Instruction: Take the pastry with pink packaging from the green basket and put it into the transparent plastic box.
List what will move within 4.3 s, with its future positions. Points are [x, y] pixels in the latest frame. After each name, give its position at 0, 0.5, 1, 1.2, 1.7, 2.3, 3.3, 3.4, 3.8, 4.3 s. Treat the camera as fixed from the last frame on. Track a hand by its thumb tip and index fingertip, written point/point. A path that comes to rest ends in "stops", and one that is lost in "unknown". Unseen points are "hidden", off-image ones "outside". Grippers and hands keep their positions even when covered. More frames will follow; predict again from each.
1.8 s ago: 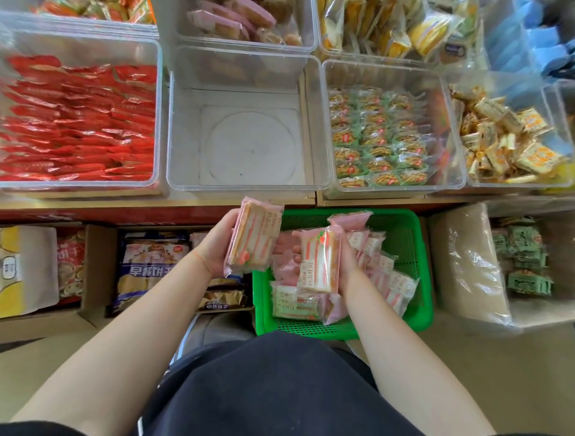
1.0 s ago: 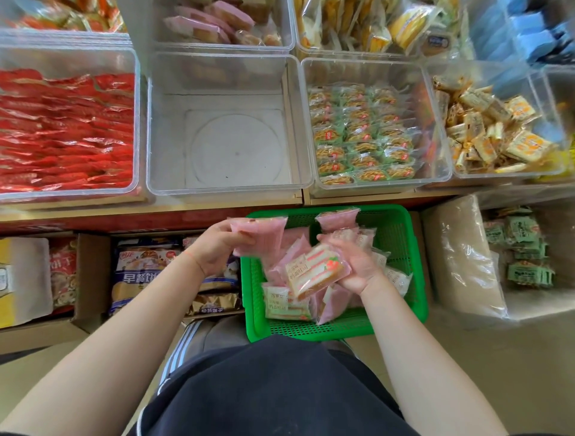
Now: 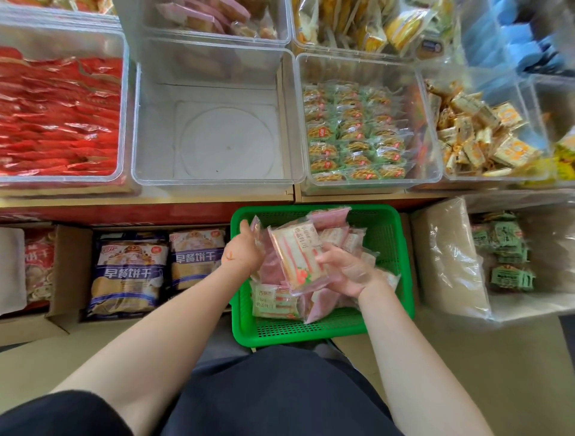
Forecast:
pink-wrapped pastry: [259, 237] [253, 225] [211, 171] [217, 178] [216, 179] [196, 175] stops
pink-wrapped pastry: [300, 255] [309, 183] [258, 120] [246, 160] [245, 178] [257, 175] stops
pink-wrapped pastry: hidden hidden [278, 256] [278, 256] [278, 256] [278, 256] [284, 257] [284, 256] [293, 235] [267, 219]
pink-wrapped pastry: hidden [316, 252] [316, 252] [316, 252] [316, 252] [316, 252] [315, 249] [314, 249] [331, 239] [331, 222]
left hand: [253, 249]/[243, 223] [258, 225]/[266, 209] [207, 162]/[216, 157] [209, 173]/[210, 177] [205, 169]/[204, 182] [260, 220]/[256, 234] [283, 247]/[287, 253] [283, 245]/[287, 249] [305, 232]/[304, 231] [265, 204]/[270, 207]
right hand: [309, 263]/[298, 245] [310, 178]/[297, 174] [255, 128]/[248, 103] [253, 151]/[240, 157] [253, 165]/[255, 178] [297, 204]/[298, 215] [317, 250]/[339, 254] [317, 251]/[334, 253] [322, 234]/[314, 237] [336, 220]/[316, 217]

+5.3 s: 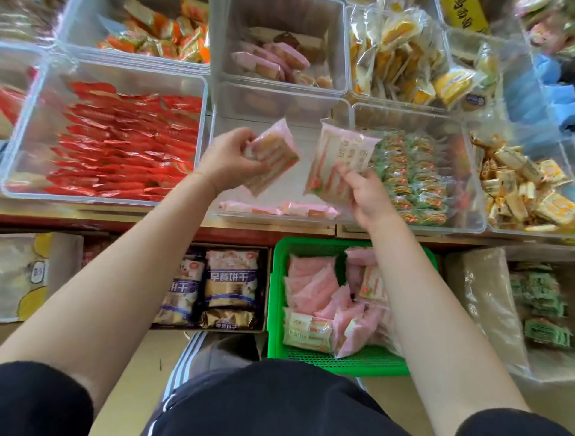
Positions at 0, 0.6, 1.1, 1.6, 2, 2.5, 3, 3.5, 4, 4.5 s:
pink-wrapped pastry: [270, 157] [261, 201] [268, 203] [241, 195] stops
pink-wrapped pastry: [340, 165] [285, 194] [286, 199] [303, 198] stops
pink-wrapped pastry: [314, 290] [314, 290] [314, 290] [314, 290] [309, 297] [331, 258] [317, 271] [304, 277] [308, 279] [279, 246]
pink-wrapped pastry: [359, 256] [359, 256] [359, 256] [359, 256] [359, 256] [359, 256] [365, 259] [359, 279] [342, 284] [356, 221]
left hand: [271, 163]/[262, 154] [256, 193]/[249, 188] [263, 194]/[263, 188] [310, 253]/[305, 264] [303, 283]/[304, 286] [348, 258]/[320, 252] [323, 264]/[321, 265] [310, 261]/[307, 268] [328, 274]/[330, 270] [285, 252]/[284, 241]
right hand: [337, 167]/[332, 162] [293, 195]/[289, 193] [289, 196]/[288, 194] [348, 246]/[341, 254] [330, 299]/[316, 271] [329, 273]/[340, 263] [367, 262]/[366, 244] [370, 286]/[370, 258] [358, 274]/[354, 275] [360, 211]/[349, 207]

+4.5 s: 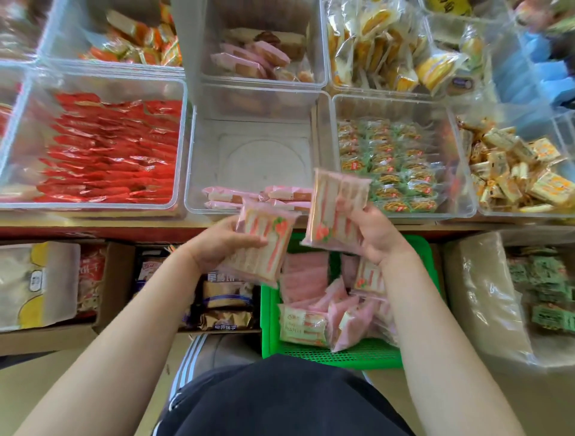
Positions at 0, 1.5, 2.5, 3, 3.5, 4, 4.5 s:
pink-wrapped pastry: [261, 241] [240, 185] stops
pink-wrapped pastry: [337, 210] [291, 181] stops
pink-wrapped pastry: [304, 325] [304, 325] [317, 285] [312, 281] [300, 283] [301, 282] [306, 273]
pink-wrapped pastry: [330, 295] [330, 295] [330, 295] [330, 295] [326, 298] [321, 300] [386, 289]
left hand: [267, 246]/[267, 236] [268, 190]/[267, 202] [291, 265]/[290, 274] [311, 282]/[307, 277] [292, 285]/[297, 272] [291, 283]/[292, 265] [300, 298]/[307, 269]
right hand: [337, 200]/[329, 198] [303, 185]/[289, 193] [323, 285]/[331, 280] [352, 262]/[341, 269] [328, 308]/[324, 294] [325, 287]/[323, 290] [371, 251]/[370, 264]

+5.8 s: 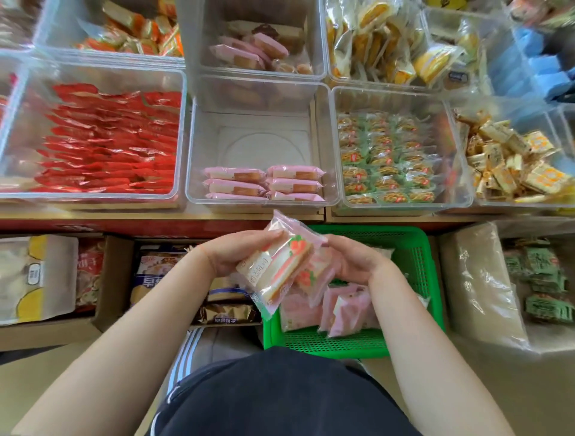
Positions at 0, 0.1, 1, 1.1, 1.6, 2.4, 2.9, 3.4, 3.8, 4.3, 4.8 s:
pink-wrapped pastry: [278, 261] [277, 257] [251, 163] [253, 163] [250, 158] [239, 162] stops
pink-wrapped pastry: [316, 272] [312, 277] [285, 144] [283, 160] [280, 160] [292, 161] stops
pink-wrapped pastry: [331, 306] [331, 306] [331, 306] [331, 306] [331, 306] [331, 306] [332, 281] [328, 261] [318, 263] [300, 268] [286, 269]
pink-wrapped pastry: [349, 315] [349, 315] [349, 315] [349, 315] [349, 315] [349, 315] [339, 309] [347, 289] [353, 312] [341, 316] [315, 249]
left hand: [286, 233]/[292, 250] [288, 229]/[292, 247] [245, 165]/[248, 162] [247, 164]/[248, 162] [252, 157]/[252, 150] [302, 278]/[305, 282] [343, 296]/[328, 271] [358, 272]/[348, 245] [330, 249]/[343, 255] [309, 269]/[312, 267] [294, 260]/[292, 265]
right hand: [308, 240]/[294, 248] [296, 248]/[288, 253] [299, 144]/[288, 134] [296, 156]/[287, 153] [288, 160]/[276, 150] [351, 318]/[333, 282] [337, 293]/[340, 274] [358, 242]/[333, 257] [327, 249]/[313, 272] [323, 281]/[319, 318] [336, 251]/[314, 269]

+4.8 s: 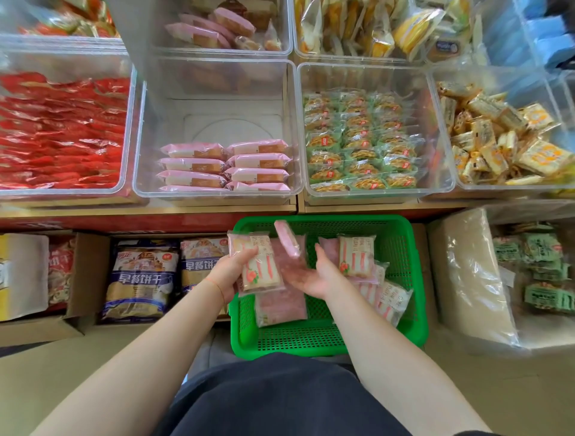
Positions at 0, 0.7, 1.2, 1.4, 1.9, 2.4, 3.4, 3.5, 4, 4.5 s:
pink-wrapped pastry: [255, 263] [248, 266] [249, 257] [245, 269] [170, 115] [209, 134] [197, 135] stops
pink-wrapped pastry: [287, 240] [318, 260] [289, 257] [276, 260] [262, 128] [244, 101] [259, 132] stops
pink-wrapped pastry: [280, 270] [280, 270] [280, 270] [280, 270] [280, 270] [280, 270] [280, 270] [280, 270] [280, 270] [277, 298]
pink-wrapped pastry: [280, 306] [280, 306] [280, 306] [280, 306] [280, 306] [280, 306] [280, 306] [280, 306] [280, 306] [284, 320]
left hand: [260, 253]/[261, 258] [249, 247]/[248, 251] [249, 267]/[239, 224] [240, 259]/[246, 249] [176, 131]/[172, 125] [212, 137]/[209, 131] [226, 206]/[225, 219] [230, 229]/[230, 232] [236, 243]/[232, 235] [234, 243]/[232, 235]
right hand: [309, 242]/[288, 262] [321, 260]/[308, 255] [291, 256]/[276, 251] [281, 259]/[268, 254] [263, 130]/[248, 126] [255, 105]/[247, 94] [247, 206]/[238, 217] [255, 244]/[250, 252] [277, 298]/[271, 264] [271, 307]/[274, 282]

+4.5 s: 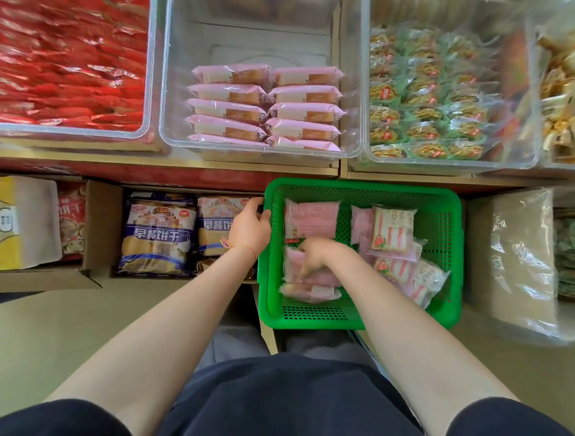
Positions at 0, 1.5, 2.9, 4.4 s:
pink-wrapped pastry: [304, 268] [305, 214] [222, 133] [221, 53]
pink-wrapped pastry: [310, 291] [325, 219] [290, 135] [304, 55]
left hand: [266, 208]/[262, 199] [334, 225]/[304, 206] [263, 123]/[269, 109] [253, 68]/[249, 52]
right hand: [300, 278]/[301, 251] [332, 198]/[310, 205] [294, 94]/[298, 94] [309, 69]/[292, 46]

